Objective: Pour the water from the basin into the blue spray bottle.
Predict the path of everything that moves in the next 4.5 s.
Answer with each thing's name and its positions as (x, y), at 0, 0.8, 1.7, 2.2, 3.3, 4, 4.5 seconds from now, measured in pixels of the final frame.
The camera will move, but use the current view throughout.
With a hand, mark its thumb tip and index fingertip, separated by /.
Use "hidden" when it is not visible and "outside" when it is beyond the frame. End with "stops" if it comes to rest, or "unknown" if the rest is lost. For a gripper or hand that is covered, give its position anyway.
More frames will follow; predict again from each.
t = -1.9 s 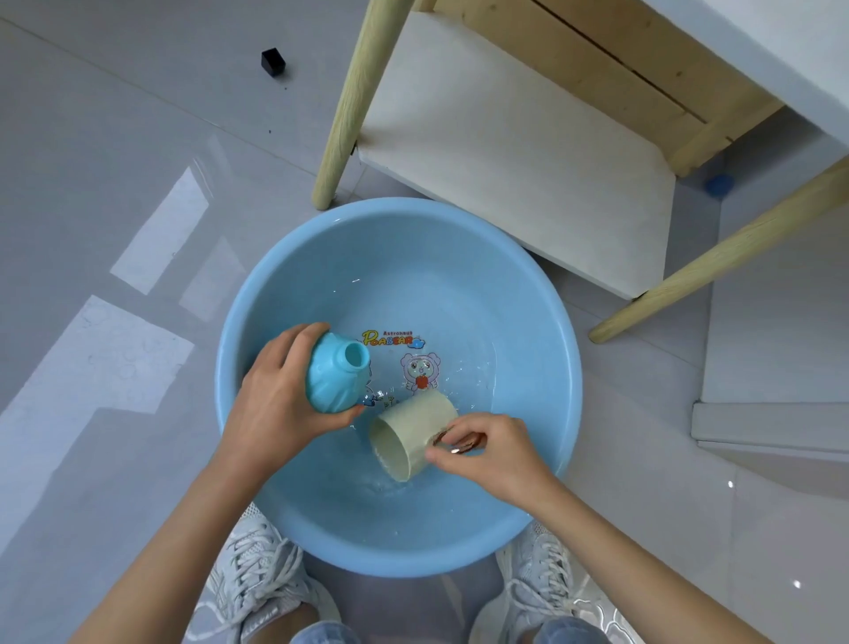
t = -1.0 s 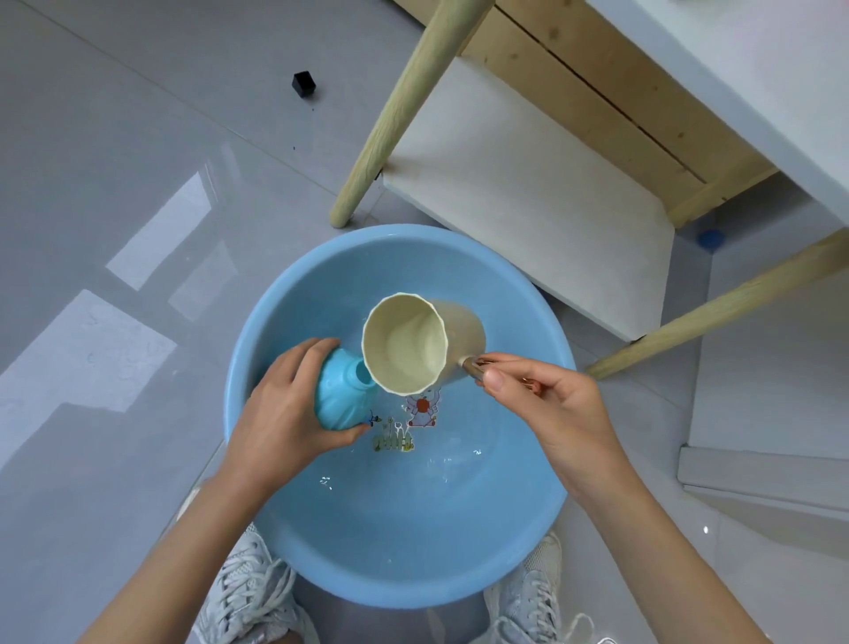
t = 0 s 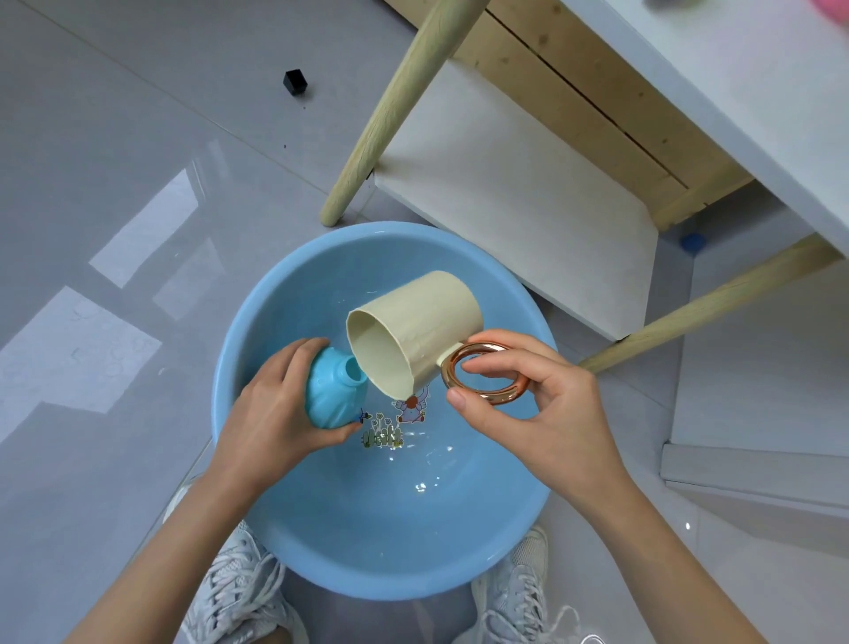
cream cup with ring handle: (414, 333) (412, 331) (410, 327) (412, 325) (409, 321) (407, 451) (430, 377)
right hand: (453, 392)/(459, 369) (447, 399)/(458, 373) (443, 400)/(460, 373) (441, 404)/(462, 371) (472, 372)/(459, 359) (409, 471)/(429, 471) (500, 396)/(487, 408)

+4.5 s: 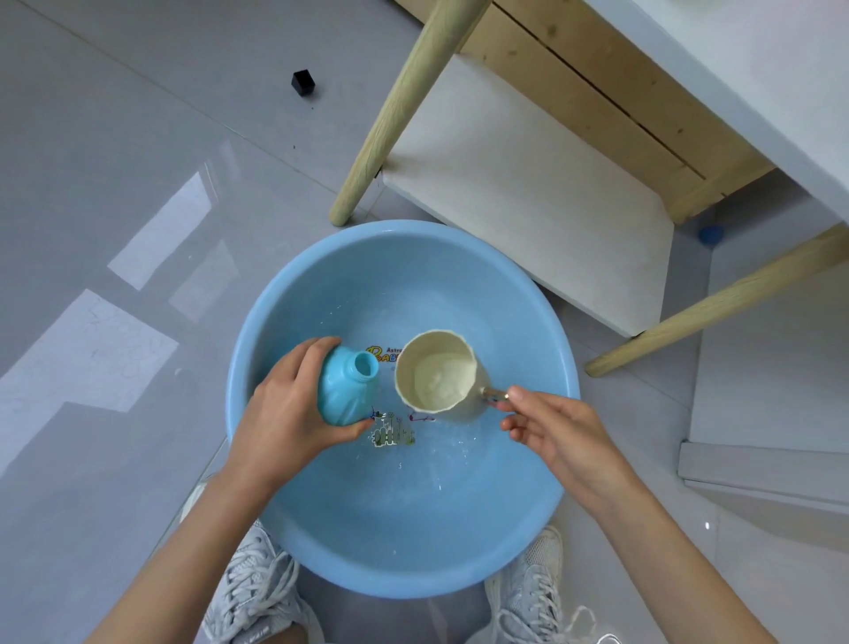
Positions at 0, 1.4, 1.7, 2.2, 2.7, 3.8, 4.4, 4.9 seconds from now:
cream cup with ring handle: (440, 376) (416, 330) (416, 328) (415, 325) (413, 323) (407, 322) (439, 301) (454, 338)
right hand: (511, 394)/(498, 407) (462, 382)/(473, 374) (460, 385)/(469, 373) (454, 383)/(468, 372) (449, 387)/(467, 375) (439, 402)/(464, 383) (462, 388)/(487, 371) (454, 397)/(476, 384)

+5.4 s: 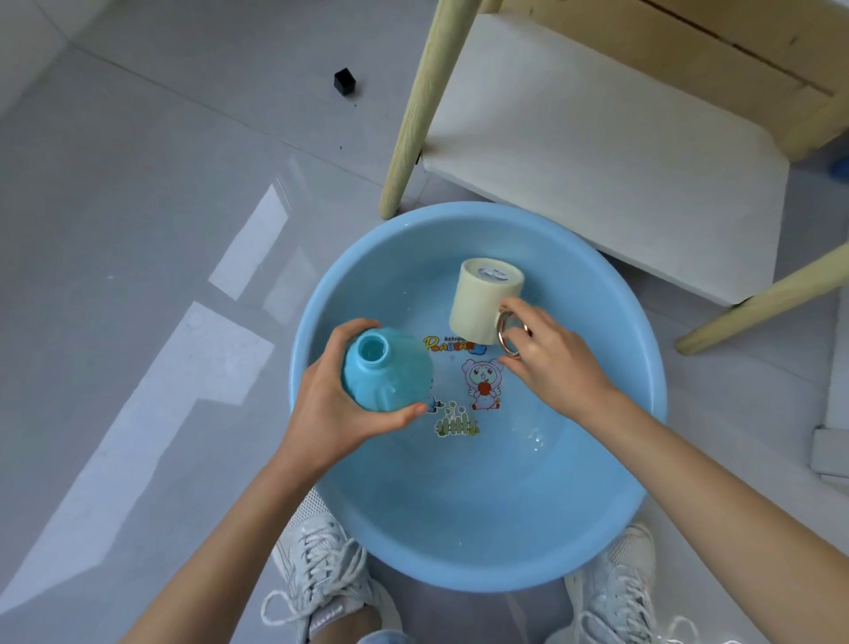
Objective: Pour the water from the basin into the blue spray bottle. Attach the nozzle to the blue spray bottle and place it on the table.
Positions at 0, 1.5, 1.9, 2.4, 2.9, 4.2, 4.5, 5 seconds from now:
blue spray bottle: (387, 372) (574, 398) hidden hidden hidden hidden hidden hidden
cream cup with ring handle: (486, 301) (507, 366) stops
left hand: (429, 411)/(383, 327) (733, 522)/(562, 224) unknown
right hand: (510, 375)/(517, 347) (836, 255)/(807, 162) outside outside unknown

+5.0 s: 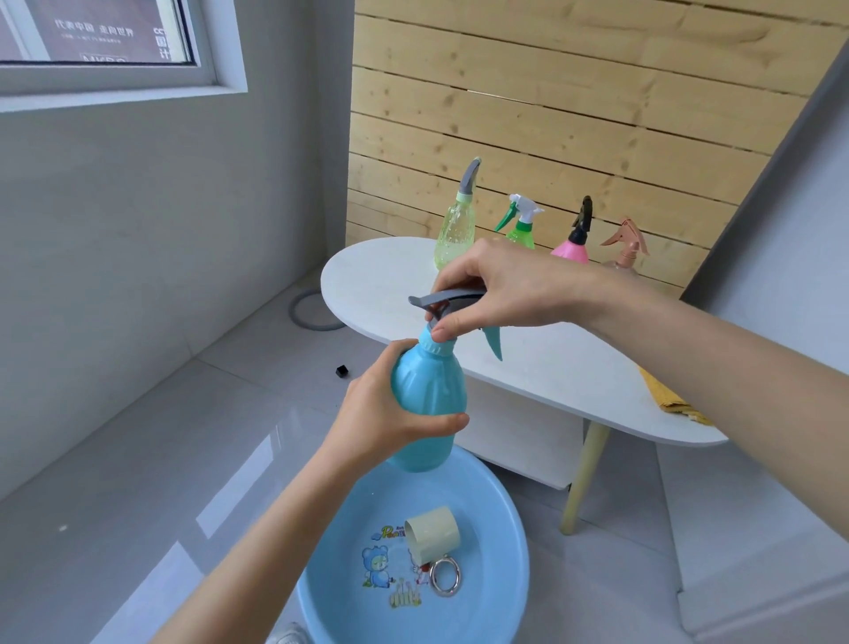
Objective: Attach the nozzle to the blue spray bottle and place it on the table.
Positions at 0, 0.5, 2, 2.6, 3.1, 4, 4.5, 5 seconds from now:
blue spray bottle: (430, 405) (436, 405) (437, 405) (436, 396) (439, 390) (483, 355) (611, 314) (680, 301)
gray and blue spray nozzle: (452, 307) (463, 317) (466, 315) (438, 295) (438, 284) (507, 256) (643, 215) (708, 224)
left hand: (467, 421)/(436, 349) (478, 427)/(441, 350) (477, 419)/(449, 350) (480, 408)/(445, 338) (484, 404)/(444, 333) (519, 404)/(465, 319) (637, 360)/(596, 280) (693, 328)/(663, 277)
right hand: (428, 330)/(431, 323) (448, 346)/(434, 333) (467, 351)/(422, 291) (446, 336)/(421, 273) (434, 326)/(439, 308) (489, 278)/(497, 266) (639, 224)/(633, 227) (707, 230)/(703, 233)

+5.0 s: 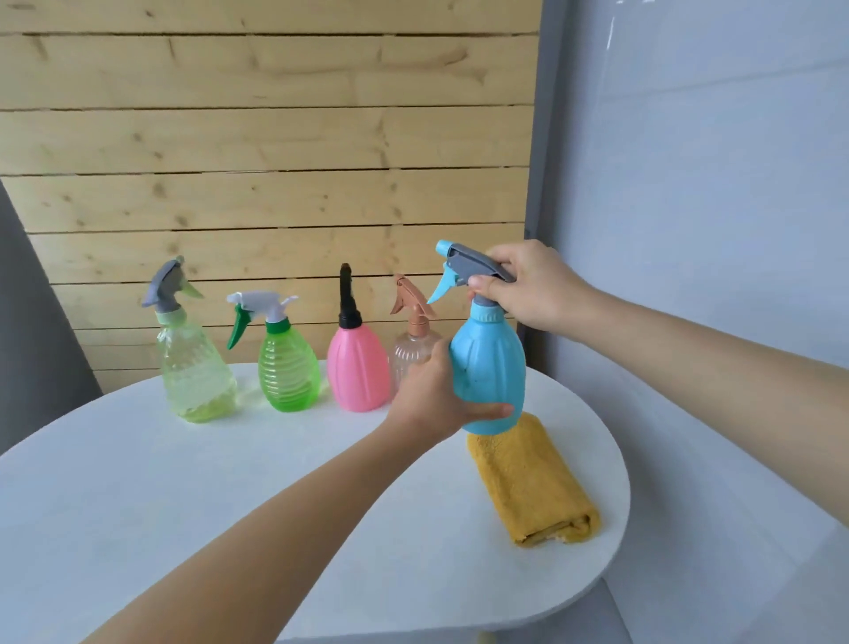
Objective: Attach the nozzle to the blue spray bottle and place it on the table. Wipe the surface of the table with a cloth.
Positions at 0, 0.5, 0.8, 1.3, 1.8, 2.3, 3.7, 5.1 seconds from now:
blue spray bottle: (487, 370) (501, 358) stops
gray and blue spray nozzle: (471, 268) (492, 279) stops
yellow cloth: (532, 481) (532, 481) (532, 481) (511, 450) (430, 437) (222, 448) (192, 557) (507, 424)
left hand: (512, 408)/(460, 343) (513, 377)/(475, 337) (505, 375)/(471, 336) (438, 444)/(442, 407) (243, 510)/(239, 473) (99, 523)/(95, 488) (178, 531)/(178, 494) (349, 494)/(334, 491)
right hand: (469, 279)/(468, 283) (493, 284)/(488, 290) (488, 289)/(489, 280) (494, 471)/(507, 420) (416, 463)/(430, 421) (219, 472)/(241, 431) (197, 613)/(193, 558) (509, 443)/(499, 411)

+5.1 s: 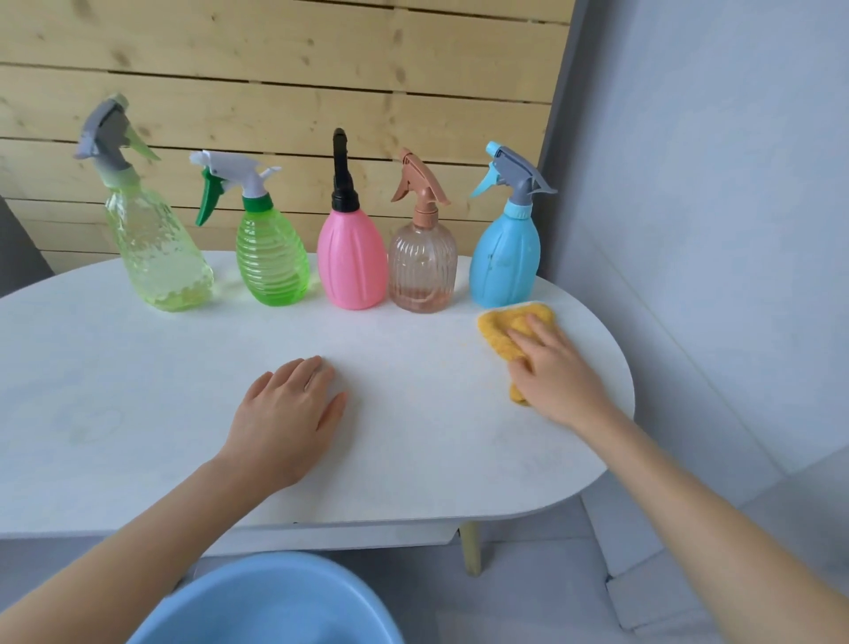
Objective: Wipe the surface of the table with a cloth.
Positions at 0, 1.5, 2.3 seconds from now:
yellow cloth: (515, 335) outside (397, 418)
left hand: (338, 400)/(319, 395) outside (345, 451)/(357, 417)
right hand: (513, 354)/(503, 321) outside (453, 434)/(391, 423)

